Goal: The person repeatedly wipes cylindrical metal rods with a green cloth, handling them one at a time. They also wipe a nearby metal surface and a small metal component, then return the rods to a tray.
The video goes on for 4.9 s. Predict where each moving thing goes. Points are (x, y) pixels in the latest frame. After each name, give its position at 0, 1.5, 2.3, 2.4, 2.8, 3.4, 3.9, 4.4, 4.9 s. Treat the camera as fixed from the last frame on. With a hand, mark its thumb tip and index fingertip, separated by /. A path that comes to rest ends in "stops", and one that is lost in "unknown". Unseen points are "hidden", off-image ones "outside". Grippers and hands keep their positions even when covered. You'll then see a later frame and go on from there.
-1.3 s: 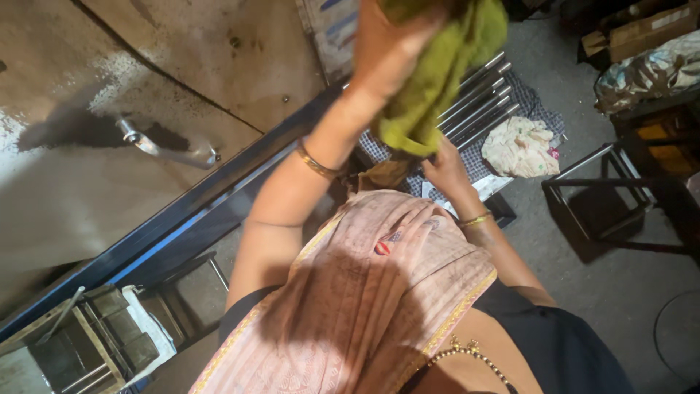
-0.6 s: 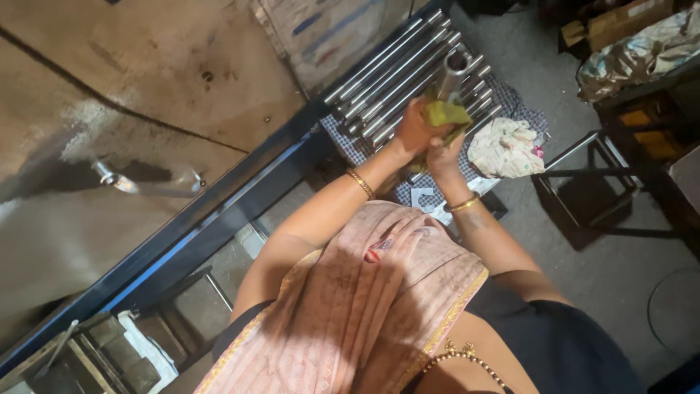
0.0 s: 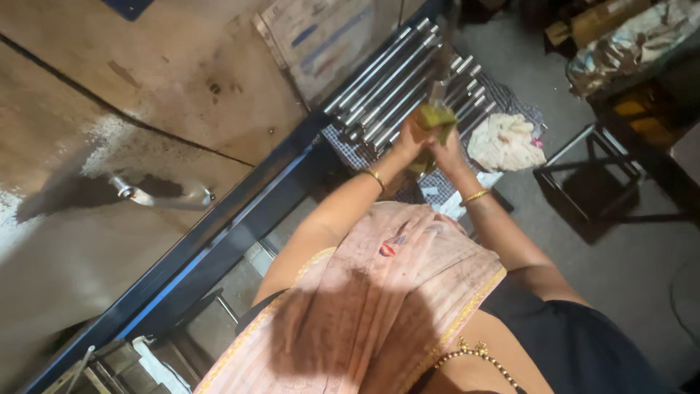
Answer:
green cloth: (435, 120) (380, 199) (366, 206) (345, 201) (332, 177) (295, 191) (335, 246) (322, 258) (233, 307)
shiny steel tube: (437, 96) (449, 173) (404, 182) (372, 173) (336, 162) (348, 202) (318, 227) (285, 256) (199, 326)
cleaning rod wrapped in beige rag: hidden (495, 145) (502, 141) (502, 142) (480, 149) (408, 203) stops
left hand: (449, 122)/(440, 105) (408, 192)/(411, 184) (374, 211)/(368, 194) (351, 206)/(345, 187) (336, 180)/(323, 160) (316, 201)/(315, 188) (337, 231)/(321, 216) (317, 233)/(303, 225) (175, 338)/(203, 320)
right hand: (431, 134)/(439, 101) (547, 97)/(544, 95) (540, 104)/(527, 104) (558, 100)/(546, 101) (476, 134)/(475, 140) (387, 190)/(368, 160) (319, 249)/(299, 224) (285, 278)/(255, 256) (302, 328)/(282, 348)

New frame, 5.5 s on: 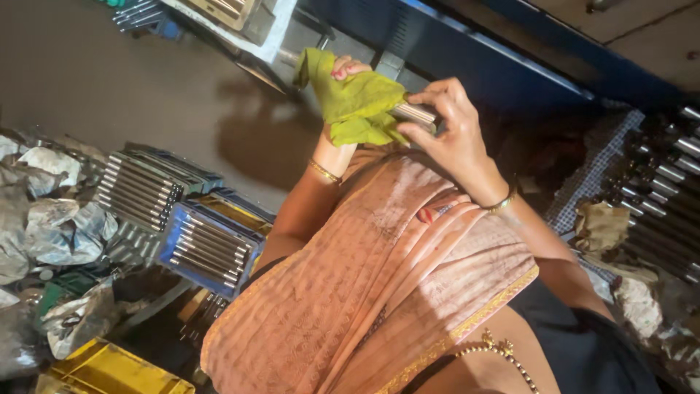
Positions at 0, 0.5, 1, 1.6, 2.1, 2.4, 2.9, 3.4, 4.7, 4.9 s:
green cloth: (355, 101) (331, 102) (353, 143) (345, 124) (317, 111) (364, 87) (452, 103) (525, 176) (495, 224) (490, 208)
shiny steel tube: (366, 93) (358, 112) (348, 126) (356, 122) (344, 105) (350, 74) (450, 101) (500, 172) (508, 287) (508, 287)
left hand: (334, 64)/(332, 76) (319, 67)/(322, 75) (393, 96)/(399, 93) (363, 85)/(386, 86) (294, 76)/(328, 77) (347, 63)/(360, 70) (443, 82)/(454, 88) (528, 187)/(540, 183) (528, 240)/(512, 225) (520, 235)/(508, 221)
right hand: (409, 128)/(420, 103) (362, 144)/(366, 104) (333, 146)/(347, 116) (343, 146)/(353, 112) (351, 130)/(357, 99) (394, 134)/(404, 107) (438, 156)/(452, 144) (517, 193)/(503, 185) (521, 280)/(519, 278) (519, 277)/(520, 276)

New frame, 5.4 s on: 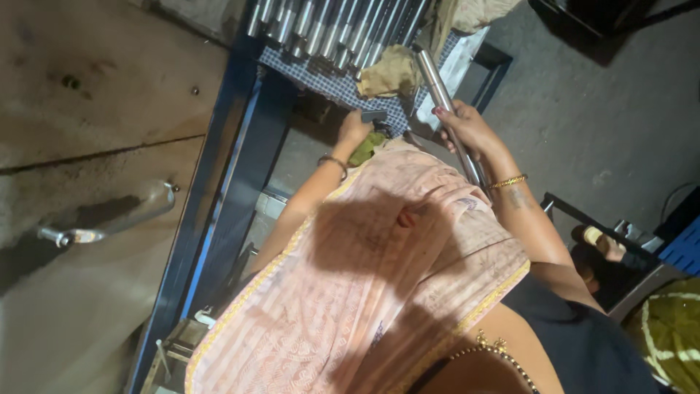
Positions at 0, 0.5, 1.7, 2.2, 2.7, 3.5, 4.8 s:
green cloth: (367, 148) (360, 116) (374, 125) (368, 122) (351, 127) (384, 129) (287, 203)
shiny steel tube: (451, 118) (416, 94) (415, 109) (415, 102) (474, 76) (478, 98) (298, 166)
small flat metal gauge: (374, 117) hidden (378, 95) (378, 88) hidden hidden hidden
left hand: (383, 115)/(377, 111) (358, 50)/(368, 77) (393, 57)/(406, 82) (387, 57)/(398, 84) (385, 90)/(371, 106) (403, 94)/(396, 86) (250, 176)/(257, 179)
right hand: (437, 110)/(439, 115) (418, 118)/(430, 114) (421, 126)/(417, 124) (417, 126)/(431, 112) (458, 83)/(463, 75) (464, 101)/(468, 97) (376, 159)/(373, 151)

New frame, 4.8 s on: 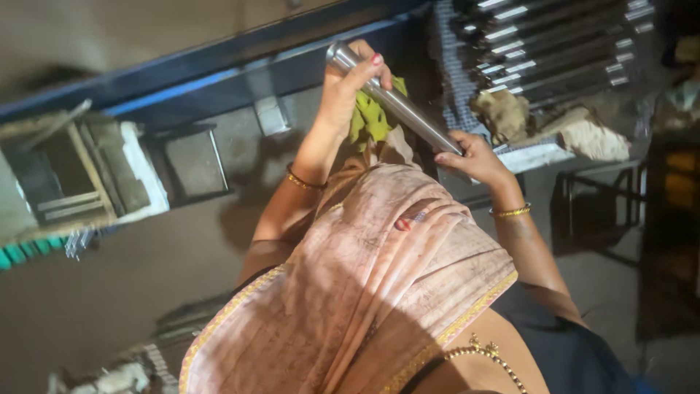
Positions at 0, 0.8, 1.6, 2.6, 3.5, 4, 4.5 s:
green cloth: (374, 115) (257, 232) (220, 277) (204, 293) (227, 285) (241, 281) (270, 260)
shiny steel tube: (394, 102) (293, 157) (274, 190) (262, 239) (278, 247) (227, 242) (265, 246)
left hand: (379, 63)/(374, 72) (248, 192)/(238, 180) (187, 255)/(176, 233) (245, 254)/(232, 243) (280, 251)/(270, 243) (189, 277)/(197, 274) (240, 225)/(253, 222)
right hand: (434, 160)/(436, 153) (367, 190)/(375, 178) (349, 204)/(355, 188) (263, 288)/(244, 279) (262, 303)/(236, 286) (284, 236)/(253, 205) (241, 326)/(215, 312)

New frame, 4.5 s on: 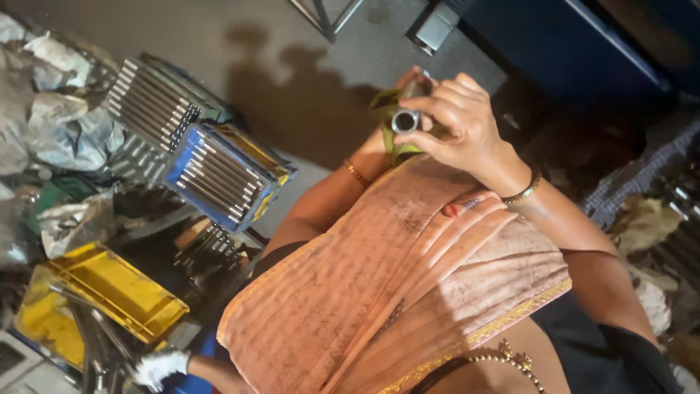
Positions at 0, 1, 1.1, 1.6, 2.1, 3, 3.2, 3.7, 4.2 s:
green cloth: (392, 126) (389, 51) (387, 21) outside outside outside outside outside outside
shiny steel tube: (408, 112) (379, 13) outside outside outside outside outside stops
left hand: (413, 72)/(426, 83) outside/(388, 9) outside outside outside outside outside outside outside
right hand: (397, 143)/(409, 107) (450, 52)/(440, 29) (439, 36)/(432, 20) outside outside outside outside outside (500, 8)/(462, 4)

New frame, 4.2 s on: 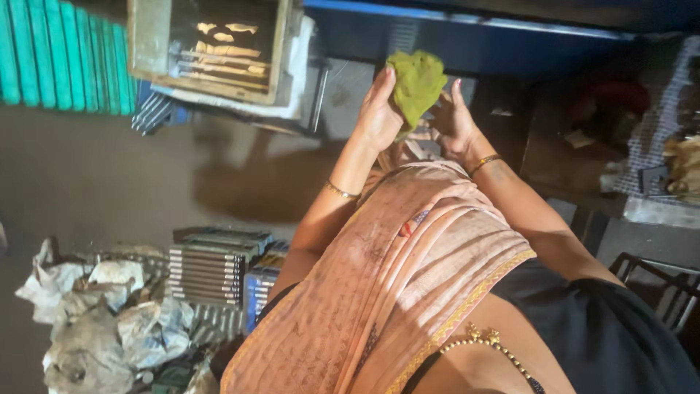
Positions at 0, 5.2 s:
green cloth: (416, 85) outside
left hand: (388, 73)/(404, 65) outside

